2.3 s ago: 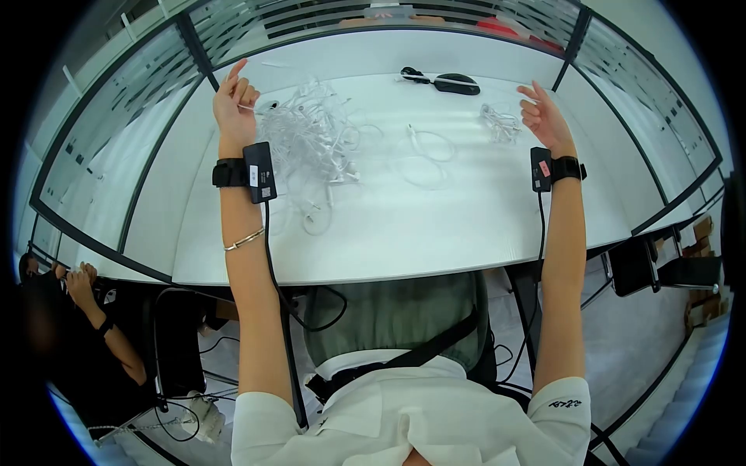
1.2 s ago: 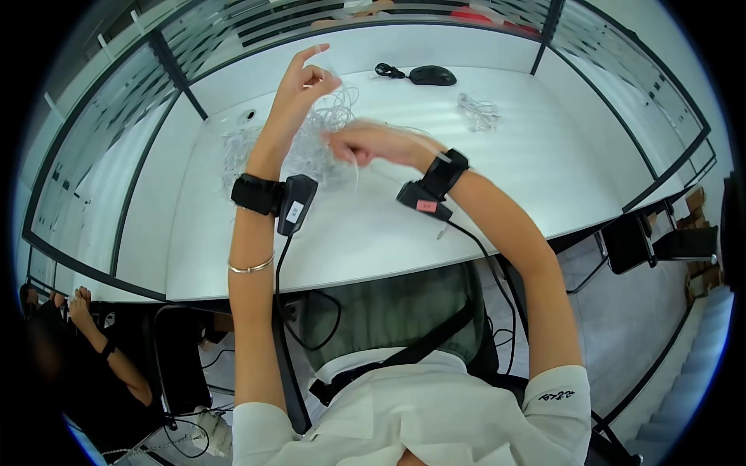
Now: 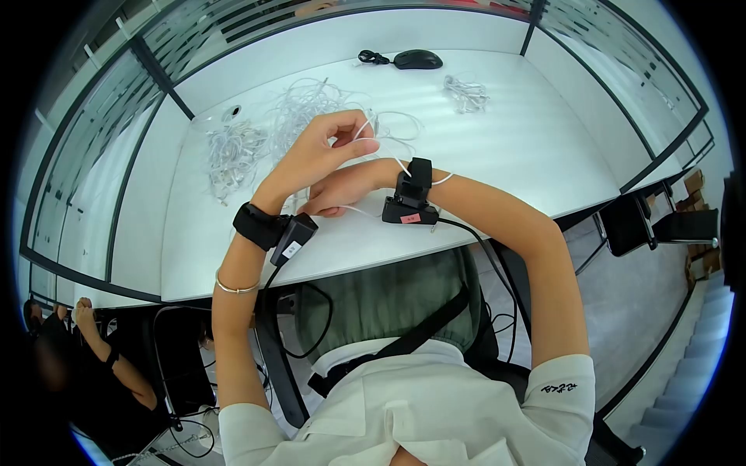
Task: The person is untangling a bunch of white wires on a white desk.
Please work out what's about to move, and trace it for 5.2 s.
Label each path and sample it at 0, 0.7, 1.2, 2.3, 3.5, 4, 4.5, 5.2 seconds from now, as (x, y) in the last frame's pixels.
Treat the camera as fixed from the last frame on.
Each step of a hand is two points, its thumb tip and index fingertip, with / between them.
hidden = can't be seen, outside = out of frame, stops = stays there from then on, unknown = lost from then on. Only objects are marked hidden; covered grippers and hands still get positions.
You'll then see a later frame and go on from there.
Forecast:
tangled bunch of white wires: (310, 122) (310, 126) (314, 144) (328, 126) (342, 130) (339, 127) (336, 132) (301, 121)
left hand: (373, 147)/(359, 147) (286, 78)/(283, 90) (323, 80)/(340, 90) (348, 91)/(354, 59) (332, 134)/(325, 116) (312, 130)/(313, 93) (304, 100)/(290, 65) (249, 127)/(262, 105)
right hand: (303, 217)/(340, 210) (322, 199)/(338, 203) (348, 93)/(353, 81) (371, 57)/(365, 83) (418, 71)/(398, 54) (363, 93)/(365, 99) (394, 39)/(382, 49) (497, 39)/(486, 50)

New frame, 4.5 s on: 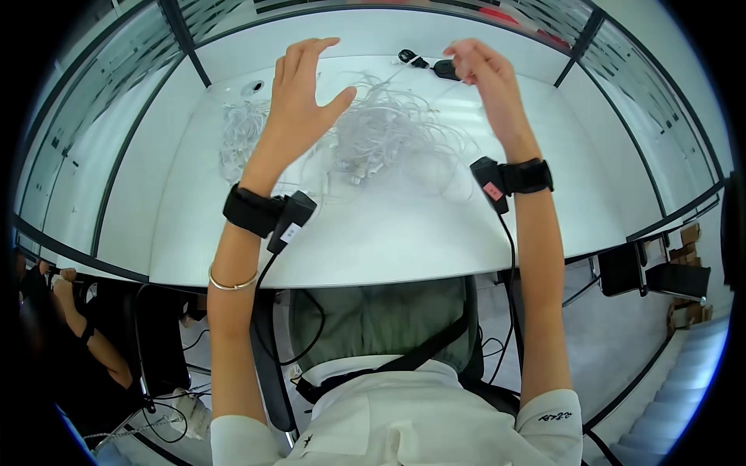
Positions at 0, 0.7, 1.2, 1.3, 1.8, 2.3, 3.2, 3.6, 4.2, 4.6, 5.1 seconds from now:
tangled bunch of white wires: (379, 134) (342, 114) (375, 128) (379, 125) (378, 123) (396, 127) (416, 109) (447, 124) (415, 114) (421, 135) (431, 117)
left hand: (352, 93)/(344, 49) (280, 108)/(299, 86) (378, 97)/(387, 67) (375, 92)/(388, 73) (362, 67)/(368, 60) (378, 83)/(390, 74) (390, 94)/(370, 62) (400, 137)/(395, 119) (320, 74)/(337, 77) (395, 136)/(403, 117) (310, 93)/(327, 84)
right hand: (463, 52)/(446, 58) (555, 76)/(540, 83) (532, 62)/(511, 65) (550, 55)/(530, 57) (468, 108)/(469, 99) (438, 141)/(452, 138) (480, 57)/(478, 61) (501, 59)/(491, 69) (488, 78)/(484, 78) (413, 133)/(407, 98) (456, 86)/(459, 82)

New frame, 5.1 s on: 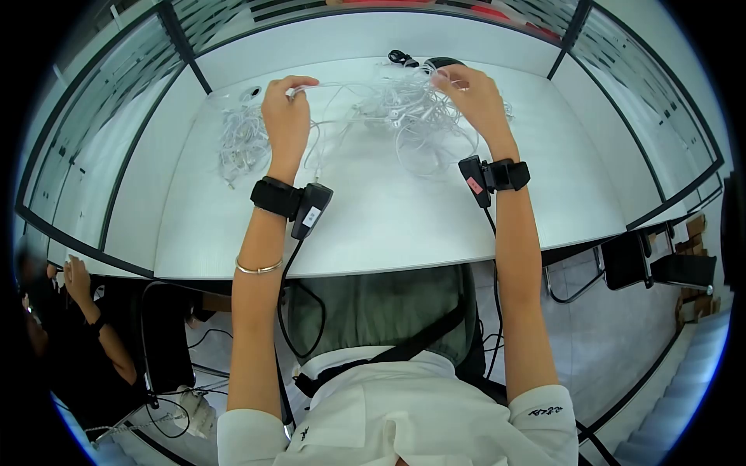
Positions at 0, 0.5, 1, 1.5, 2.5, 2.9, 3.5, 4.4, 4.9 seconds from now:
tangled bunch of white wires: (414, 111) (411, 113) (413, 120) (413, 120) (400, 135) (403, 134) (392, 142) (398, 143) (399, 124)
left hand: (299, 95)/(314, 86) (348, 112)/(339, 113) (332, 106)/(331, 103) (232, 72)/(230, 68) (353, 112)/(352, 93) (360, 127)/(357, 110) (363, 126)/(370, 118) (315, 69)/(315, 69) (279, 56)/(279, 56)
right hand: (436, 80)/(441, 76) (442, 65)/(434, 72) (438, 71)/(429, 51) (419, 117)/(411, 96) (407, 123)/(412, 112) (431, 96)/(428, 96) (395, 139)/(386, 120) (397, 105)/(400, 105) (413, 73)/(415, 69)

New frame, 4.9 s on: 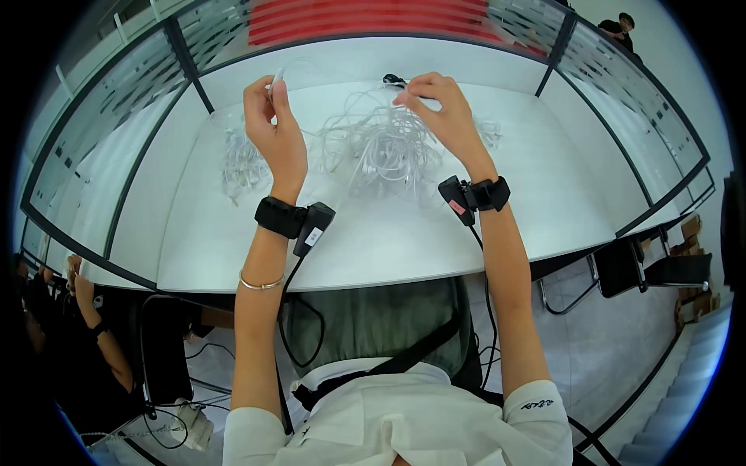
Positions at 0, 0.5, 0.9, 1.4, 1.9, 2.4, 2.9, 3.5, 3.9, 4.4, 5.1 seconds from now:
tangled bunch of white wires: (390, 146) (401, 96) (426, 104) (387, 124) (393, 118) (401, 120) (391, 127) stops
left hand: (280, 82)/(280, 82) outside (265, 32)/(252, 36) outside (365, 56)/(367, 45) (342, 7)/(355, 17) outside (224, 59)/(245, 73) (74, 169)/(82, 159) (187, 179)/(185, 182) (385, 190)/(372, 197)
right hand: (402, 98)/(404, 94) (418, 19)/(425, 25) (465, 24)/(461, 37) (366, 72)/(375, 53) outside/(382, 15) (402, 8)/(386, 7) (369, 20)/(351, 50) (422, 71)/(389, 87) (430, 103)/(416, 106) (405, 173)/(394, 166) (385, 250)/(364, 234)

